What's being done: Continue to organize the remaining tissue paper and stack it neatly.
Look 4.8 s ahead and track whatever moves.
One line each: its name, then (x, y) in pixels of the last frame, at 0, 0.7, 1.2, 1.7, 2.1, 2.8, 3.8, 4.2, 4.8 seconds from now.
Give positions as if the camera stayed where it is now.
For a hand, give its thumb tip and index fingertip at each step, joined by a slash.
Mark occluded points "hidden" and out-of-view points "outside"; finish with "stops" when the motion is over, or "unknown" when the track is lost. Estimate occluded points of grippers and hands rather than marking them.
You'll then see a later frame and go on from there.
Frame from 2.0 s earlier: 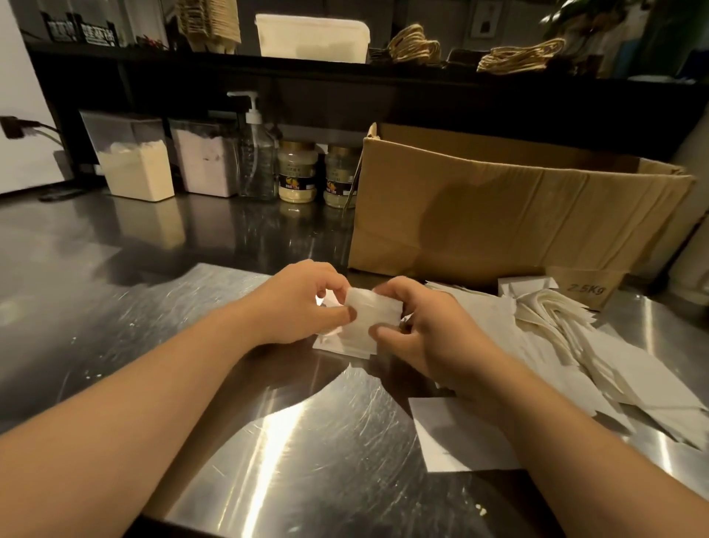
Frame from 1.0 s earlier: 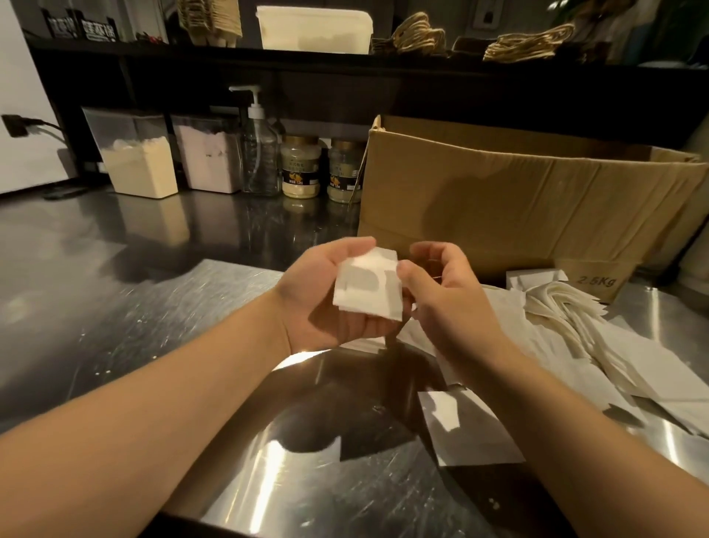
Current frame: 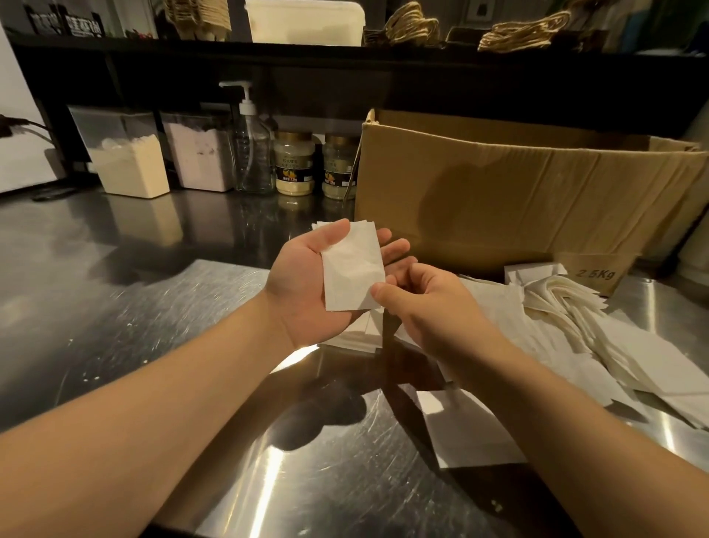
stack of folded white tissues: (352, 266) (320, 249) (321, 253) (323, 255) (324, 255) (325, 257) (349, 287) (346, 287) (358, 300)
folded white tissue: (358, 333) (342, 316) (347, 318) (351, 317) (347, 318) (350, 317) (381, 281) (385, 268) (361, 297)
left hand: (341, 224)/(382, 238) (308, 204)/(348, 215) (314, 207)/(354, 218) (318, 209)/(357, 222) (319, 210)/(356, 222) (321, 213)/(358, 226) (359, 219)/(406, 262) (359, 232)/(394, 260) (386, 253)/(406, 277)
right hand: (371, 281)/(375, 287) (339, 337)/(344, 317) (371, 338)/(344, 317) (350, 325)/(343, 314) (345, 346)/(341, 326) (359, 326)/(342, 311) (399, 255)/(400, 241) (414, 239)/(410, 245) (378, 264)/(398, 226)

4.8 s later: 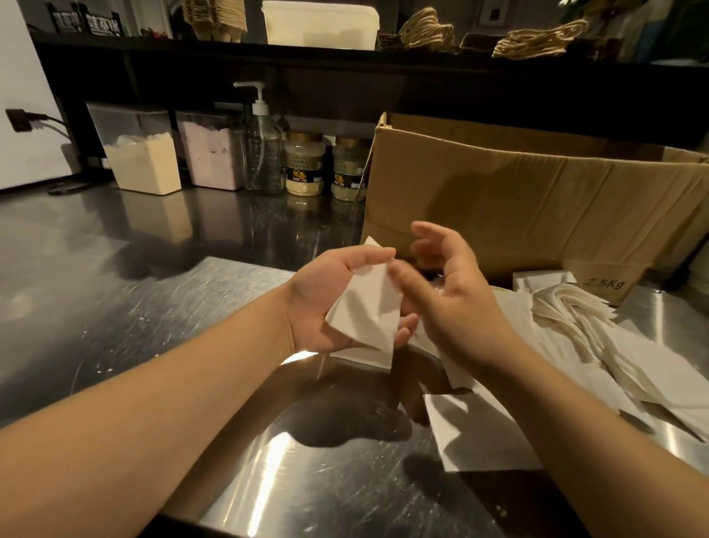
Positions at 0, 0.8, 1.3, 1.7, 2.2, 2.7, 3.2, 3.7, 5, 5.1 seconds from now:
stack of folded white tissues: (367, 302) (344, 268) (337, 267) (337, 270) (349, 280) (365, 301) (372, 296) (366, 300) (405, 286) (402, 291)
folded white tissue: (363, 356) (363, 356) (360, 334) (364, 333) (376, 309) (393, 296) (387, 296) (372, 300) hidden hidden
left hand: (396, 257)/(415, 280) (353, 228)/(381, 248) (341, 223)/(370, 241) (342, 227)/(370, 244) (364, 244)/(384, 269) (377, 246)/(415, 278) (367, 229)/(407, 272) (395, 265)/(416, 274) (416, 238)/(436, 255) (417, 249)/(436, 263)
right hand: (388, 267)/(408, 230) (369, 304)/(383, 297) (367, 352)/(353, 331) (374, 336)/(349, 310) (373, 305)/(377, 312) (421, 243)/(398, 275) (404, 263)/(401, 272) (382, 268)/(407, 225) (459, 346)/(461, 346) (456, 394)/(444, 373)

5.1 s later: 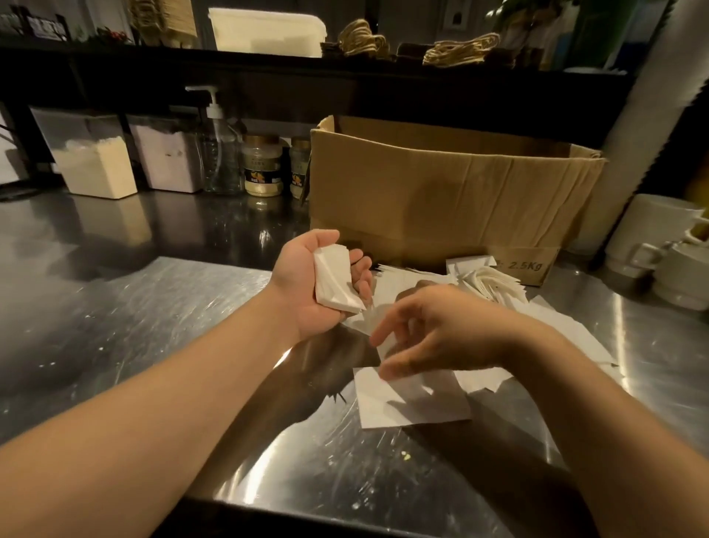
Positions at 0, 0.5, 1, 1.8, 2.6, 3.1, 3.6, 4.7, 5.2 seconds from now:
stack of folded white tissues: (337, 278) (333, 269) (334, 269) (337, 274) (358, 286) (381, 285) (351, 268) (341, 267) (346, 269)
folded white tissue: (411, 397) (398, 391) (407, 335) (415, 324) (405, 280) (386, 285) (351, 268) hidden hidden
folded white tissues: hidden hidden hidden hidden (385, 380) (385, 380) (385, 380) (401, 315) (415, 274)
left hand: (346, 238)/(369, 252) (344, 230)/(370, 244) (343, 229)/(367, 240) (351, 234)/(374, 248) (377, 233)/(410, 255) (392, 229)/(421, 254) (355, 216)/(384, 240) (344, 218)/(370, 237) (351, 221)/(377, 243)
right hand: (374, 362)/(368, 347) (360, 363)/(353, 347) (392, 311)/(390, 286) (387, 295)/(395, 288) (418, 235)/(416, 245) (413, 242)/(400, 263) (430, 237)/(425, 244) (429, 297)/(406, 278) (420, 279)/(435, 244)

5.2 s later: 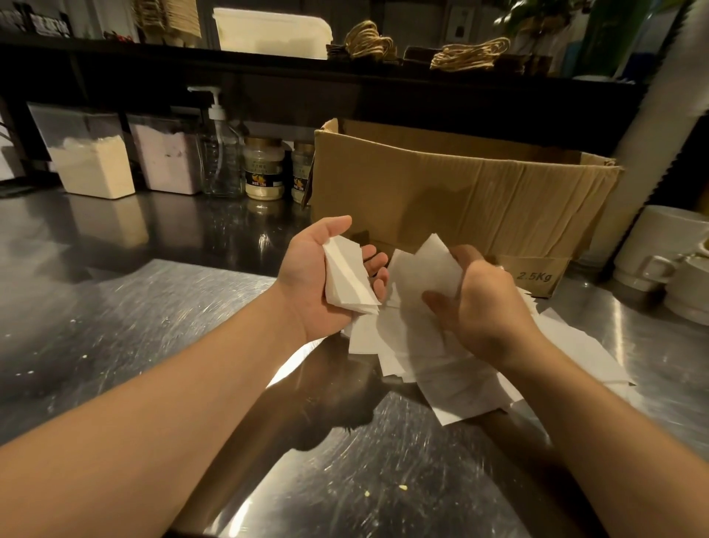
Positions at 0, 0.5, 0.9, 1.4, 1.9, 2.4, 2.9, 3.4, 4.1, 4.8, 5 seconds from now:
stack of folded white tissues: (349, 276) (354, 283) (373, 311) (370, 322) (365, 315) (371, 318) (386, 314) (376, 296) (371, 285) (369, 289) (365, 283)
folded white tissues: (424, 283) (421, 244) (384, 274) (416, 301) (409, 312) (407, 319) (398, 312) (381, 295) hidden hidden hidden
left hand: (356, 225)/(382, 250) (366, 236)/(383, 248) (380, 242)/(419, 261) (405, 263)/(437, 282) (386, 244)/(422, 278) (393, 248)/(422, 279) (402, 235)/(438, 278) (400, 253)/(423, 261) (378, 236)/(401, 255) (382, 241)/(400, 262) (384, 239)/(398, 249)
right hand: (427, 289)/(443, 252) (436, 247)/(432, 249) (390, 276)/(404, 266) (417, 255)/(421, 247) (411, 267)/(415, 275) (400, 271)/(401, 263) (410, 264)/(412, 261) (371, 314)/(387, 253) (367, 324)/(367, 298) (369, 322)/(371, 308) (360, 311)/(380, 291)

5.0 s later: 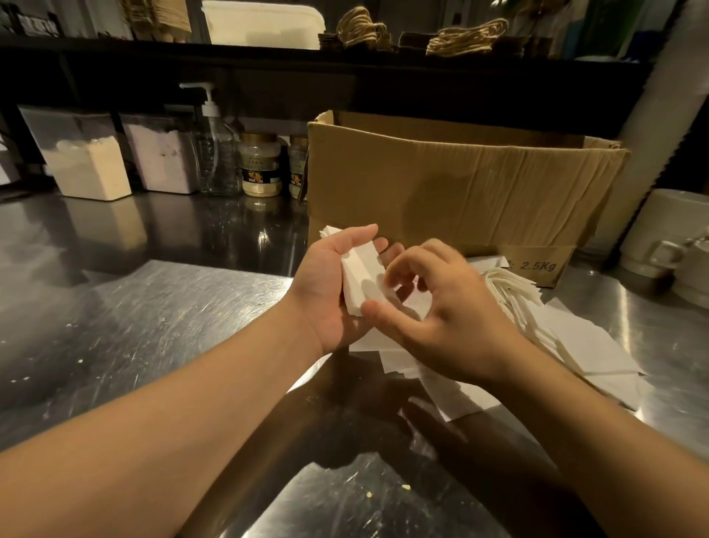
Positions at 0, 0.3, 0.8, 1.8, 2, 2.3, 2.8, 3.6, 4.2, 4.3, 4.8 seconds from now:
stack of folded white tissues: (363, 278) (370, 277) (351, 273) (345, 270) (341, 266) (343, 271) (344, 273) (346, 274) (362, 280) (364, 287) (384, 305)
small bunch of white tissues: hidden hidden (439, 316) (423, 239) (424, 265) (408, 313) (400, 322) (405, 311) (421, 303) (407, 300) (392, 305)
left hand: (381, 232)/(397, 242) (386, 234)/(395, 238) (358, 227)/(372, 238) (348, 223)/(363, 236) (343, 221)/(355, 235) (344, 224)/(364, 237) (345, 225)/(364, 238) (349, 226)/(371, 242) (385, 231)/(409, 251) (392, 238)/(420, 260) (405, 234)/(437, 267)
right hand: (358, 307)/(379, 286) (347, 312)/(382, 258) (432, 252)/(434, 252) (444, 238)/(440, 233) (452, 244)/(440, 239) (409, 262)/(424, 262) (400, 305)/(395, 300) (414, 296)/(401, 285) (433, 258)/(426, 272) (418, 263)/(420, 272) (410, 254)/(404, 257)

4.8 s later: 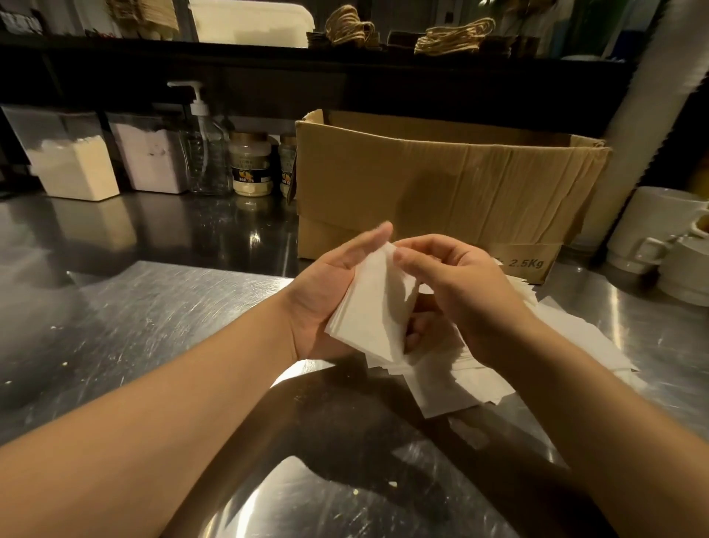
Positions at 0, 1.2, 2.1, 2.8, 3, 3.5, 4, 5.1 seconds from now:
stack of folded white tissues: (371, 303) (337, 269) (338, 272) (330, 265) (336, 265) (360, 302) (354, 287) (344, 274)
small bunch of white tissues: (379, 303) (337, 269) hidden hidden hidden hidden hidden hidden
pair of white tissues: hidden (394, 328) (404, 315) (413, 274) (400, 285) (414, 289) (421, 276) (344, 274)
left hand: (392, 232)/(424, 265) (349, 223)/(371, 236) (351, 225)/(372, 238) (341, 222)/(359, 232) (351, 223)/(370, 236) (384, 235)/(415, 262) (366, 217)/(414, 249) (358, 221)/(375, 239)
right hand: (397, 253)/(392, 255) (397, 344)/(379, 298) (413, 305)/(390, 306) (424, 252)/(417, 244) (437, 246)/(424, 242) (418, 250)/(414, 242) (425, 237)/(422, 246) (411, 326)/(391, 304)

